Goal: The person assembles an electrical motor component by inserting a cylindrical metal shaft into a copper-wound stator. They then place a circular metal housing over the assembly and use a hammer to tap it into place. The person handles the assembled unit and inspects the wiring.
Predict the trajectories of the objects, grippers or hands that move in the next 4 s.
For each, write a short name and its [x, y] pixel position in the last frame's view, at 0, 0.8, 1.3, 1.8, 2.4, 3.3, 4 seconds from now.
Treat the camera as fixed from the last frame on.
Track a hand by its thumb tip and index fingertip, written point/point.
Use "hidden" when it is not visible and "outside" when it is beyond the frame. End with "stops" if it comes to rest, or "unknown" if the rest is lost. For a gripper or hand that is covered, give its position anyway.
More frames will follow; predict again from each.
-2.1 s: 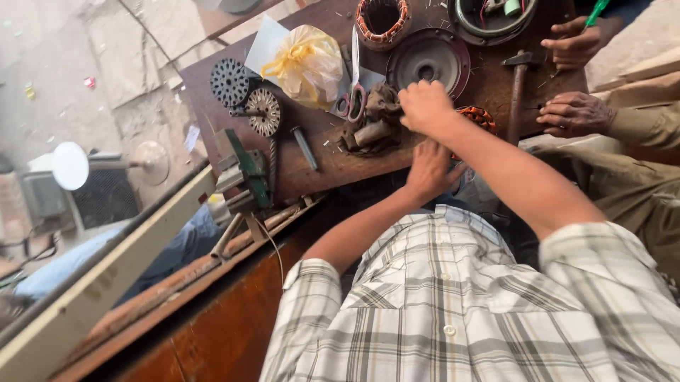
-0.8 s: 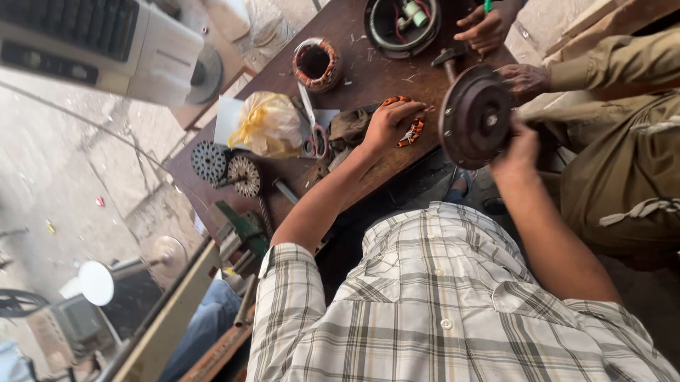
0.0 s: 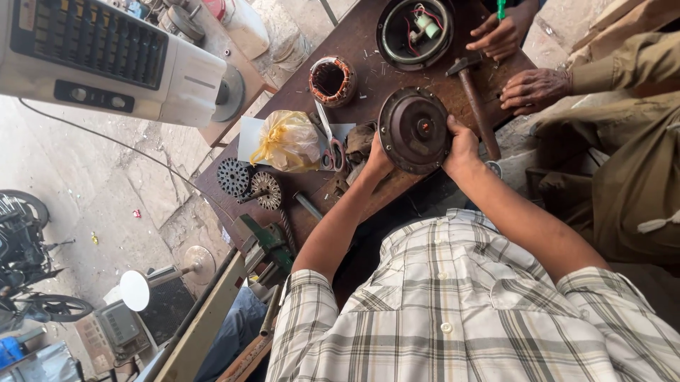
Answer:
round maroon metal motor housing: [414, 129] [415, 131] [415, 130] [416, 129] [426, 168] [417, 173] [423, 176]
copper-wound stator with shaft and red wires: [424, 127] [418, 133] [418, 131] [416, 126] [429, 178] [424, 187] [429, 188]
left hand: [411, 141]/[409, 132] [362, 139]/[389, 136] [394, 144]/[394, 144] [400, 136]/[399, 135] [404, 181]/[408, 169] stops
right hand: [453, 115]/[439, 112] [454, 106]/[446, 111] [450, 103]/[443, 107] [428, 113]/[439, 108] [442, 167]/[437, 153] [433, 174]/[429, 156] [436, 173]/[431, 159]

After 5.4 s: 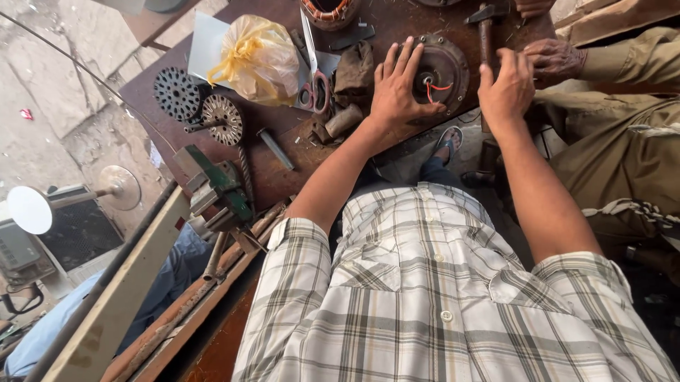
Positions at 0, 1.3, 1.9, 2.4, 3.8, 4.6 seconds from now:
round maroon metal motor housing: [433, 77] [427, 74] [432, 74] [430, 74] [386, 115] [392, 123]
copper-wound stator with shaft and red wires: [429, 83] [429, 83] [429, 83] [429, 83] [397, 122] [403, 129]
hammer: [487, 45] [463, 86] [463, 87] [467, 87] [459, 91] [459, 91]
left hand: [439, 110]/[418, 42] [441, 110]/[415, 46] [440, 111]/[417, 43] [439, 106]/[413, 47] [365, 91]/[407, 95] [376, 94]/[413, 99]
right hand: [476, 71]/[494, 56] [463, 120]/[469, 91] [462, 122]/[470, 95] [469, 116]/[479, 88] [445, 107]/[456, 90] [423, 145]/[444, 102]

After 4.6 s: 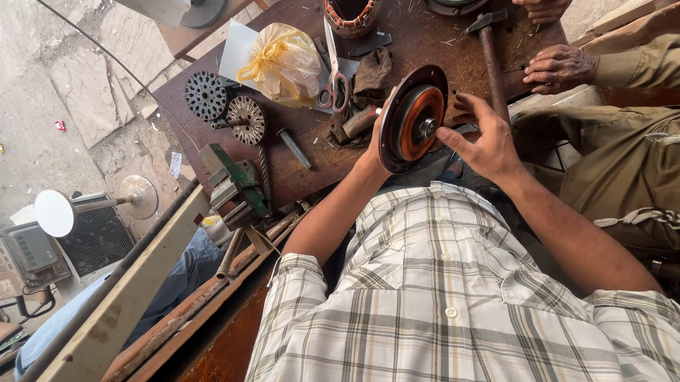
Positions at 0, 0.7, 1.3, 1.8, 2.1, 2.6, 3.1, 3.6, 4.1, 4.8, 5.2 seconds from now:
round maroon metal motor housing: [410, 118] [417, 122] [450, 120] [451, 101] [439, 103] [450, 81] [469, 20] [396, 102] [400, 117] [406, 141] [409, 140]
copper-wound stator with shaft and red wires: [421, 123] [426, 126] [419, 116] [462, 119] [455, 115] [458, 82] [418, 81] stops
left hand: [396, 90]/[431, 95] [399, 98]/[434, 103] [401, 94]/[438, 98] [411, 96]/[420, 75] [402, 91]/[415, 80] [411, 62]/[425, 60] [386, 26]/outside [348, 97]/[390, 93] [403, 113]/[442, 113] [359, 108]/[400, 102] [370, 129]/[427, 109]
right hand: [441, 135]/[461, 97] [408, 158]/[439, 81] [473, 114]/[447, 101] [519, 71]/[483, 65] [477, 75]/[474, 67] [478, 61]/[478, 57] outside [445, 153]/[457, 126] [473, 145]/[482, 125] [484, 152]/[476, 135] [460, 138]/[462, 125]

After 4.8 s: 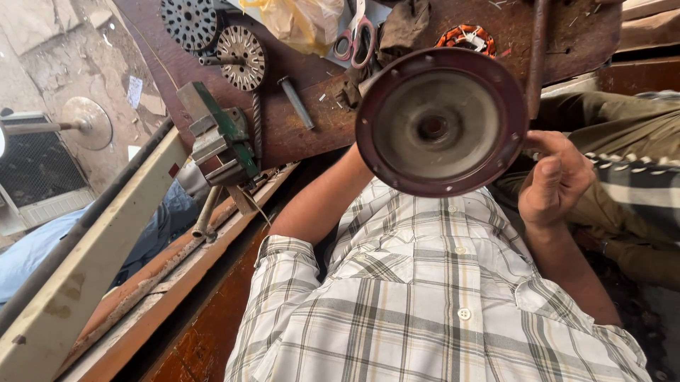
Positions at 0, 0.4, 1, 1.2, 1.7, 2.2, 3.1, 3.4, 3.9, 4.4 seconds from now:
round maroon metal motor housing: [441, 122] [466, 131] [435, 104] [362, 91] [352, 102] [354, 103] [366, 67] [375, 53] stops
copper-wound stator with shaft and red wires: [465, 41] [465, 41] [465, 41] [465, 41] [458, 59] [455, 64] [456, 58] [456, 64] [460, 62] [480, 116]
left hand: [389, 72]/[437, 73] [422, 110]/[482, 92] [395, 77]/[441, 87] [336, 82]/[365, 77] [316, 101]/[342, 89] [307, 85]/[343, 70] [325, 63]/[356, 52] [335, 45]/[361, 25] [325, 74]/[342, 69] [454, 163]/[455, 47]
right hand: [540, 155]/[529, 132] [508, 131]/[512, 115] [518, 117]/[516, 102] [516, 89]/[527, 71] [455, 72]/[471, 41] [444, 67]/[466, 47] [450, 61]/[473, 43] [448, 52]/[472, 43] [464, 49]/[470, 49] [536, 78]/[510, 91]

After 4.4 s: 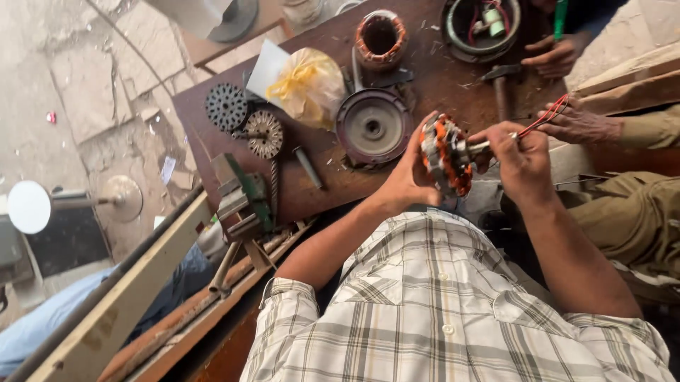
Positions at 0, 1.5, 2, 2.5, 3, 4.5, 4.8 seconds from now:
copper-wound stator with shaft and red wires: [446, 155] [504, 162] [501, 156] [499, 158] [486, 151] [521, 170] [529, 167]
left hand: [437, 196]/[431, 112] [465, 221]/[449, 118] [449, 208]/[442, 115] [449, 208]/[441, 117] [472, 200]/[447, 119] [455, 178]/[461, 139] [462, 175]/[468, 136]
right hand: [494, 130]/[479, 142] [479, 175]/[479, 146] [484, 184]/[484, 152] [479, 183]/[476, 155] [484, 174]/[483, 144] [468, 167]/[474, 147] [477, 179]/[475, 159]

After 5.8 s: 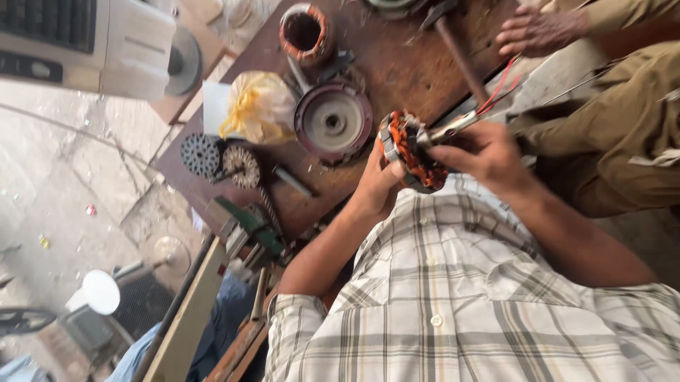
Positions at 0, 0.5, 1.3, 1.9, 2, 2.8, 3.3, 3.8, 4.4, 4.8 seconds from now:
copper-wound stator with shaft and red wires: [412, 151] [410, 152] [428, 171] [428, 179] [424, 177] [423, 168] [433, 178] [427, 190] [431, 182] [463, 160]
left hand: [399, 169]/[405, 123] [387, 162]/[412, 126] [359, 140]/[458, 151] [367, 137]/[461, 164] [365, 139]/[462, 166] [360, 164]/[437, 139] [455, 256]/[405, 129] [458, 274]/[396, 146] [466, 259]/[398, 132] [487, 236]/[398, 115]
right hand: [439, 153]/[433, 139] [439, 149]/[437, 146] [452, 149]/[449, 143] [440, 154]/[441, 146] [439, 154]/[441, 152] [465, 173]/[453, 150] [469, 197]/[465, 155] [461, 212]/[453, 165] [468, 203]/[458, 160] [476, 178]/[474, 158]

